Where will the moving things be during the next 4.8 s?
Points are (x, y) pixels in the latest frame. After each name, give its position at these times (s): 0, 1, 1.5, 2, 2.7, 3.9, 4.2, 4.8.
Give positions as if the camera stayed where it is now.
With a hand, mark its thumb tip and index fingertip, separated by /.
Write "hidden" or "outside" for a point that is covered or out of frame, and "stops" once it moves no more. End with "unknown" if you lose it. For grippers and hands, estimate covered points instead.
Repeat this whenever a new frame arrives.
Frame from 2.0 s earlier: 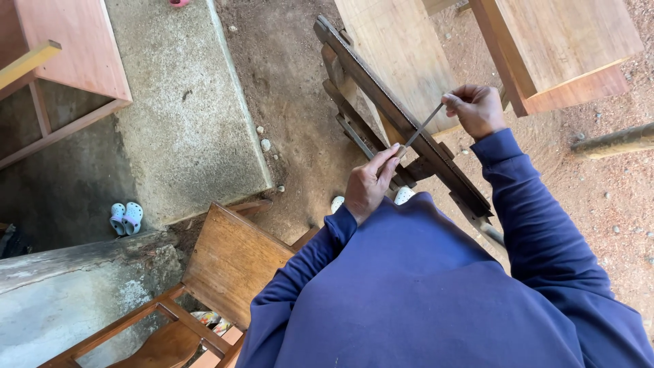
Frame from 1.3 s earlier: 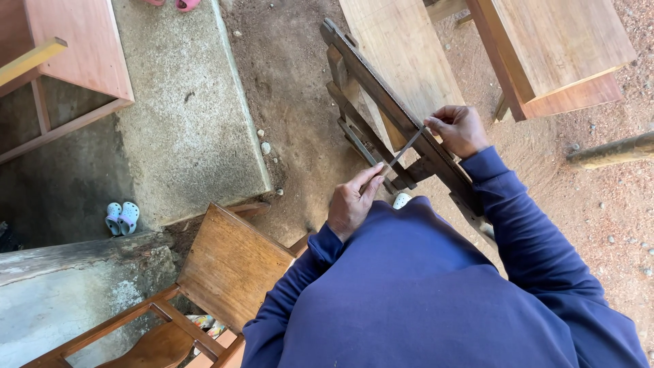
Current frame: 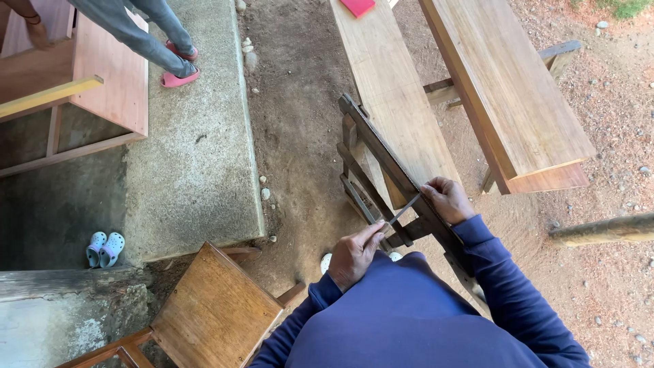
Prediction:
thin metal hand file: (399, 216) (400, 212) (412, 197) (400, 203) (399, 205) (408, 196) (402, 204) (417, 191)
left hand: (382, 235)/(382, 220) (384, 230)/(384, 217) (394, 217)/(394, 203) (380, 222)/(381, 209) (381, 227)/(381, 213) (390, 218)/(389, 204) (385, 226)/(384, 211) (397, 214)/(397, 200)
right hand: (422, 187)/(423, 192) (425, 185)/(425, 189) (437, 169)/(437, 173) (425, 178)/(425, 180) (423, 179)/(424, 182) (431, 169)/(430, 175) (425, 177)/(425, 183) (440, 165)/(439, 170)

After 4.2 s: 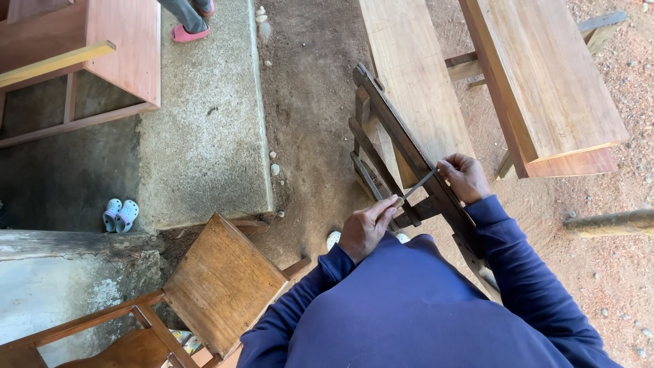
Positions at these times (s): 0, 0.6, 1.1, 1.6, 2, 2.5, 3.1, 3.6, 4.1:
thin metal hand file: (415, 188) (431, 175) (426, 180) (421, 182) (432, 170) (426, 172) (414, 186) (430, 175) (432, 173)
left hand: (396, 210)/(396, 195) (409, 198)/(410, 184) (405, 202)/(406, 187) (400, 205)/(401, 190) (414, 192)/(414, 178) (406, 191)/(407, 178) (395, 209)/(395, 194) (409, 195)/(409, 183) (412, 193)/(413, 182)
right hand: (440, 162)/(439, 168) (457, 149)/(455, 155) (450, 155)/(448, 159) (446, 158)/(446, 163) (457, 143)/(456, 148) (455, 147)/(453, 151) (439, 164)/(438, 165) (455, 149)/(455, 154) (457, 150)/(457, 152)

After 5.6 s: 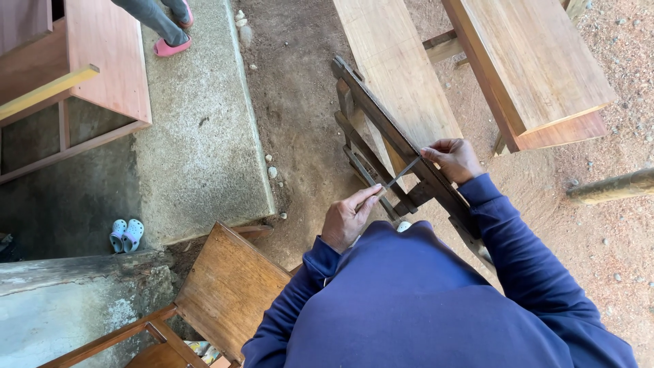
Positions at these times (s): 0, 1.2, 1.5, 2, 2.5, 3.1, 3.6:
thin metal hand file: (399, 176) (417, 159) (415, 162) (392, 182) (417, 162) (415, 173) (411, 181)
left hand: (377, 198)/(380, 186) (400, 184)/(402, 168) (397, 187)/(399, 171) (382, 204)/(384, 188) (403, 189)/(406, 171) (400, 199)/(404, 181) (395, 204)/(397, 187)
right hand: (423, 151)/(424, 154) (442, 128)/(441, 135) (438, 134)/(436, 140) (416, 149)/(416, 153) (435, 133)/(436, 138) (434, 144)/(437, 150) (433, 152)/(434, 155)

